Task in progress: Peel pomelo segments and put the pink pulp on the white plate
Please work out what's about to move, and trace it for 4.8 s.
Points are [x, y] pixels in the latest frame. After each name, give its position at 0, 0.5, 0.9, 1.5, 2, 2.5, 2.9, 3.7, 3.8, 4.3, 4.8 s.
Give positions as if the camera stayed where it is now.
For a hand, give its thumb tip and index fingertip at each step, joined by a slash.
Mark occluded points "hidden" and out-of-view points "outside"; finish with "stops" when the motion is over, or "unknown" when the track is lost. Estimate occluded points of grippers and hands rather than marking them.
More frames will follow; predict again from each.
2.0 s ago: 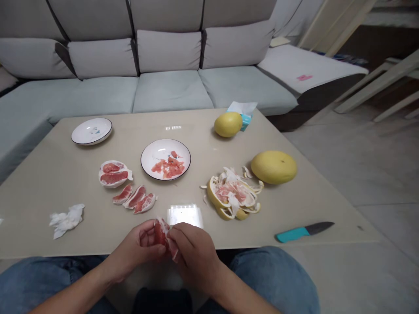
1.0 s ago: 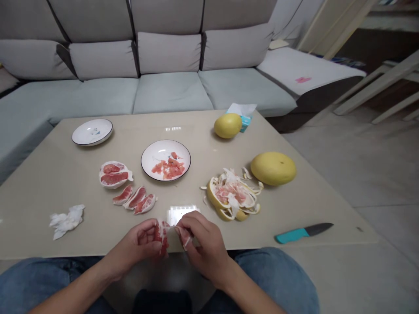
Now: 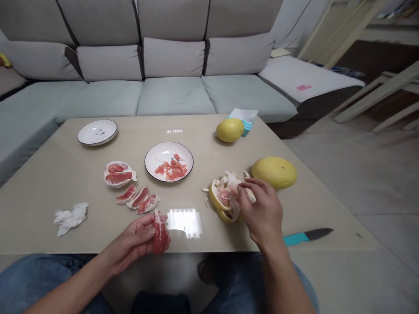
pink pomelo segment: [160, 233] [155, 226] [155, 228] [156, 221] [156, 223] [157, 222] [159, 223] [157, 221] [156, 221] [160, 224] [160, 223]
left hand: [157, 229]/[165, 220] [153, 217]/[153, 200] [155, 219]/[151, 218] [157, 217]/[159, 208] [161, 223]/[162, 212] [163, 224]/[163, 212] [165, 226]/[164, 213] [157, 215]/[159, 207] [156, 214]/[158, 206] [161, 220]/[159, 209] [160, 220]/[158, 210]
right hand: [242, 188]/[239, 186] [244, 187]/[246, 176] [210, 201]/[206, 193] [186, 223]/[174, 223] [174, 221]/[171, 220] [175, 220]/[173, 219] [177, 218]/[174, 220] [194, 207]/[187, 204] [183, 214]/[180, 214] [171, 224]/[171, 224] [172, 224]/[170, 225]

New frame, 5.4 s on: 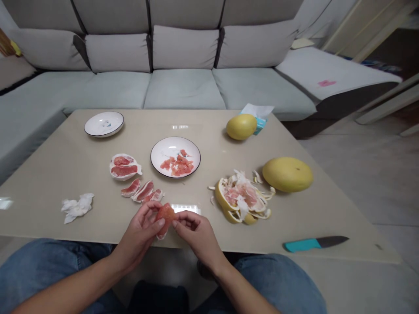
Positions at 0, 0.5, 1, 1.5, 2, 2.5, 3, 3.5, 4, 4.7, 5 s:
pink pomelo segment: [164, 219] [164, 218] [164, 219] [158, 216] [160, 224] [163, 234] [161, 225] [160, 230] [159, 230] [158, 223] [156, 220]
left hand: [166, 218]/[162, 207] [164, 216]/[162, 204] [164, 214]/[162, 203] [157, 209]/[164, 207] [162, 213]/[171, 219] [169, 221]/[176, 230] [171, 228]/[168, 218] [172, 232]/[170, 229] [172, 233]/[172, 232] [164, 220]/[160, 217] [161, 215]/[158, 215]
right hand: [171, 222]/[171, 222] [171, 222]/[172, 224] [173, 222]/[174, 225] [219, 193]/[219, 187] [211, 197]/[209, 192] [180, 229]/[177, 205] [171, 233]/[171, 223] [171, 230]/[169, 228] [173, 231]/[171, 231] [183, 216]/[180, 215] [189, 209]/[186, 209]

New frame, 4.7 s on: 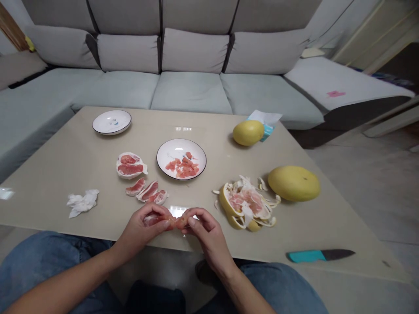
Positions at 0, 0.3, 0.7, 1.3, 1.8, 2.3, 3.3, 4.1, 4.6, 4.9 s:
pink pomelo segment: [164, 223] [162, 220] [164, 222] [163, 225] [166, 229] [175, 164] [172, 201] [169, 207] [170, 206] [168, 200]
left hand: [171, 220]/[166, 218] [167, 216]/[164, 215] [167, 216]/[166, 216] [174, 228]/[175, 224] [175, 223]/[175, 224] [184, 162]/[183, 159] [177, 206]/[173, 199] [179, 210]/[178, 208] [177, 203]/[176, 203] [172, 198]/[170, 198]
right hand: [189, 218]/[186, 216] [196, 212]/[192, 211] [197, 212]/[193, 212] [177, 231]/[178, 215] [185, 223]/[182, 218] [190, 169]/[186, 166] [176, 208]/[175, 200] [179, 216]/[177, 210] [184, 209]/[180, 206] [190, 202]/[184, 196]

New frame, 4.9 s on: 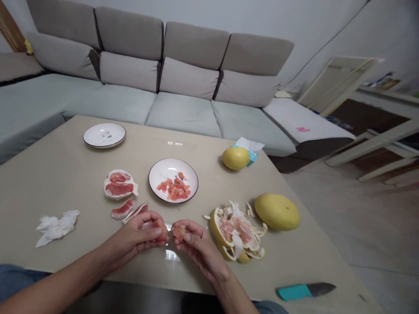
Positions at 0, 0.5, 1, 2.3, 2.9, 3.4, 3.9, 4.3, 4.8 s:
pink pomelo segment: [159, 231] [157, 224] [158, 223] [148, 240] [148, 239] [151, 229] [151, 230] [149, 230] [147, 224]
left hand: [164, 229]/[162, 229] [160, 222]/[160, 224] [158, 221]/[162, 217] [159, 246]/[159, 242] [155, 238]/[156, 237] [149, 222]/[152, 217] [149, 226]/[152, 223] [149, 222]/[150, 216] [143, 217]/[145, 207]
right hand: [183, 235]/[176, 226] [188, 226]/[181, 219] [188, 207]/[184, 204] [161, 244]/[159, 244] [164, 238]/[166, 240] [171, 225]/[170, 227] [167, 232]/[169, 227] [172, 230]/[171, 225] [182, 197]/[178, 191]

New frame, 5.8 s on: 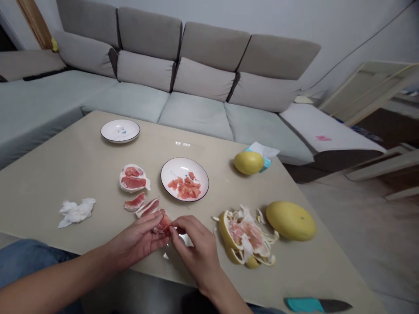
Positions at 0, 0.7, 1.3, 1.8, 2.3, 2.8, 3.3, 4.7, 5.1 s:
pink pomelo segment: [162, 227] [161, 213] [164, 232] [164, 232] [161, 237] [161, 238] [163, 237] [163, 231] [166, 238]
left hand: [164, 216]/[166, 207] [163, 213]/[164, 208] [173, 234]/[173, 229] [172, 238]/[172, 230] [170, 240]/[173, 237] [169, 242]/[174, 239] [171, 237]/[172, 238] [171, 228]/[171, 227] [174, 239]/[173, 233]
right hand: [174, 230]/[169, 229] [193, 190]/[188, 189] [174, 235]/[171, 233] [176, 235]/[172, 232] [176, 240]/[172, 238] [178, 242]/[173, 242] [179, 237]/[177, 238] [180, 240]/[176, 236] [181, 238]/[177, 229]

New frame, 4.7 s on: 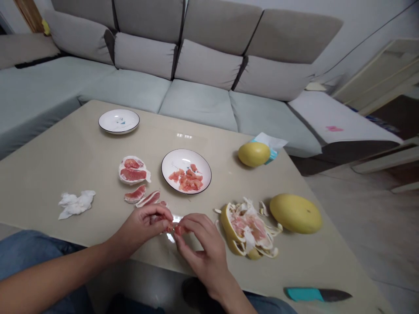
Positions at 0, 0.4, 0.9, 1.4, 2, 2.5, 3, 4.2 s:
pink pomelo segment: [164, 224] [167, 232] [162, 230] [160, 232] [166, 241] [160, 234] [161, 238] [162, 239]
left hand: [172, 221]/[172, 221] [175, 233]/[174, 226] [171, 234]/[174, 229] [169, 232]/[176, 229] [171, 239]/[180, 238] [170, 238]/[175, 235] [169, 240]/[175, 236] [170, 245]/[176, 241]
right hand: [180, 233]/[177, 229] [181, 232]/[178, 223] [175, 235]/[174, 224] [183, 236]/[179, 229] [184, 241]/[179, 239] [188, 241]/[183, 239] [183, 242]/[177, 240] [186, 244]/[180, 247]

